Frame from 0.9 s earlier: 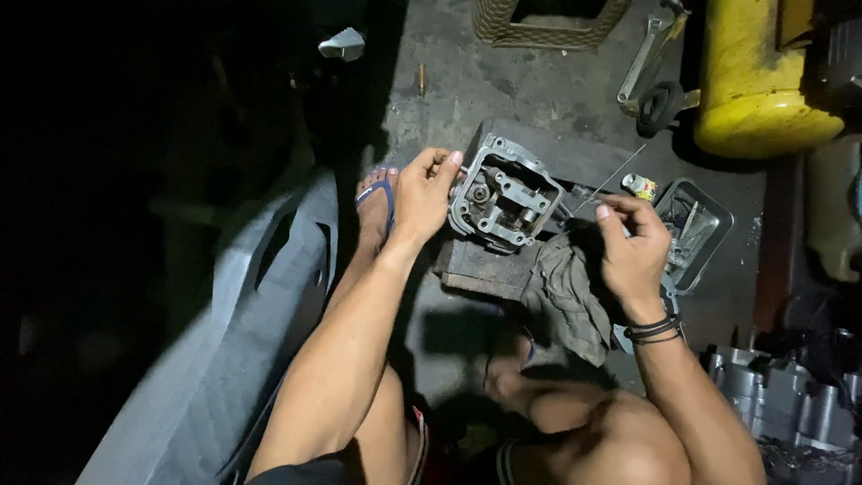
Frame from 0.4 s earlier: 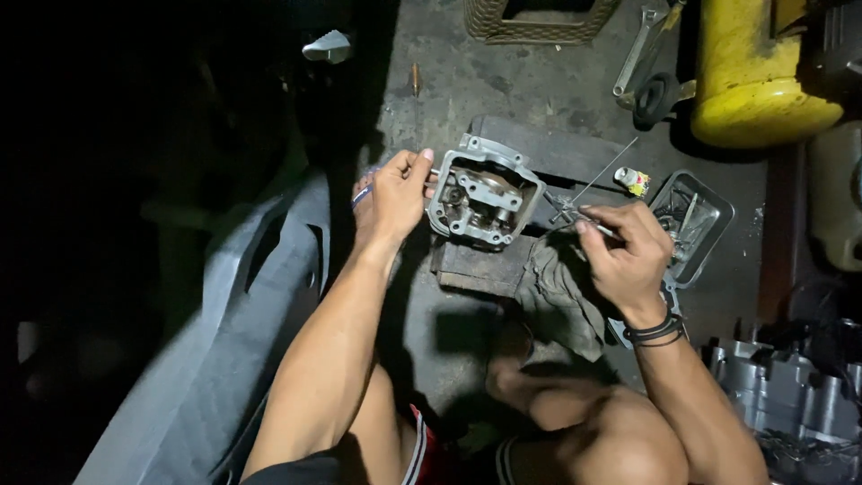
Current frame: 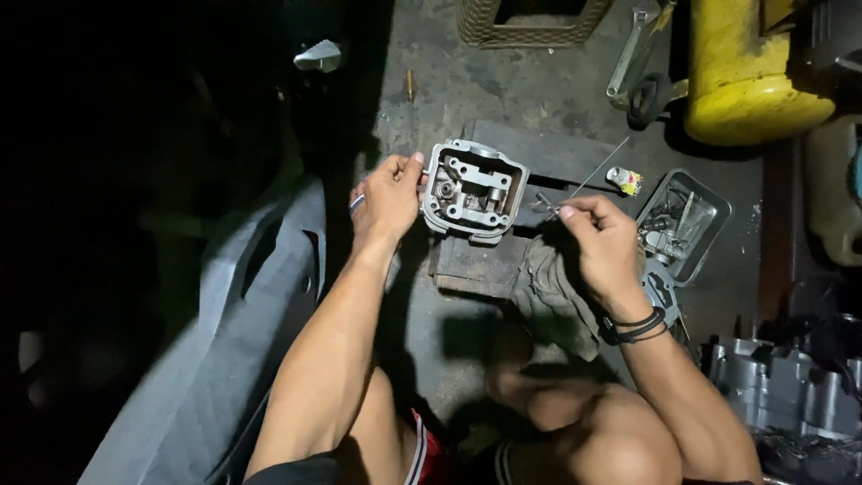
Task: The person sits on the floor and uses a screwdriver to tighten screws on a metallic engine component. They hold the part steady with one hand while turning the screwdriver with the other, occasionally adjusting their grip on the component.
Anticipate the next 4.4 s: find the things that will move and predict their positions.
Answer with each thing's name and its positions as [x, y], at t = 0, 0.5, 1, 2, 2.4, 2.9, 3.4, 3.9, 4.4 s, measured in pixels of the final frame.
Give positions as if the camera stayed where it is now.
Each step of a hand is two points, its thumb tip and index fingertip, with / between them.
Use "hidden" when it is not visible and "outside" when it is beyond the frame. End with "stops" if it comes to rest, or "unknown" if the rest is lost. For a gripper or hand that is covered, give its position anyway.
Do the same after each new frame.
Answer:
small metal screwdriver tool: [570, 214] [567, 214] [550, 209] [531, 212] [522, 209] [536, 202] [542, 219] [539, 206] [548, 200]
left hand: [421, 154]/[425, 177] [418, 157]/[421, 175] [432, 164]/[427, 175] [435, 158]/[425, 173] [432, 155]/[424, 169] [436, 156]/[428, 170] [445, 158]/[435, 170] [441, 154]/[432, 164] [425, 160]/[417, 173]
right hand: [567, 208]/[562, 204] [570, 201]/[566, 200] [543, 210]/[544, 201] [524, 221]/[542, 229] [519, 219]/[532, 222] [535, 212]/[542, 209] [528, 221]/[532, 215] [533, 212]/[535, 206] [561, 200]/[554, 194]

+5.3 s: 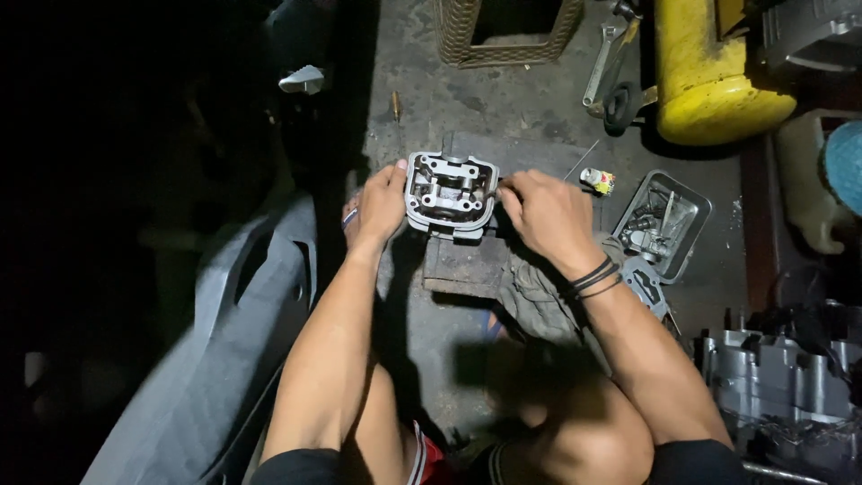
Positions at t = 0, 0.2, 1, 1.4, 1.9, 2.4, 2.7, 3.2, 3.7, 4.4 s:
small metal screwdriver tool: [504, 187] [486, 190] [491, 184] [491, 192] [494, 191] [494, 184] [494, 175] [496, 172] [493, 176] [493, 186]
left hand: [406, 161]/[413, 176] [406, 161]/[414, 180] [407, 164]/[412, 186] [412, 164]/[416, 185] [417, 163]/[410, 189] [415, 162]/[415, 183] [413, 163]/[413, 182] [411, 165]/[412, 183] [412, 163]/[414, 180] [415, 161]/[401, 193]
right hand: [506, 194]/[506, 189] [491, 199]/[493, 191] [489, 192]/[505, 190] [487, 202]/[499, 196] [495, 197]/[511, 197] [492, 193]/[509, 187] [496, 186]/[500, 182] [495, 177]/[510, 181] [496, 183]/[511, 186] [492, 188]/[509, 196]

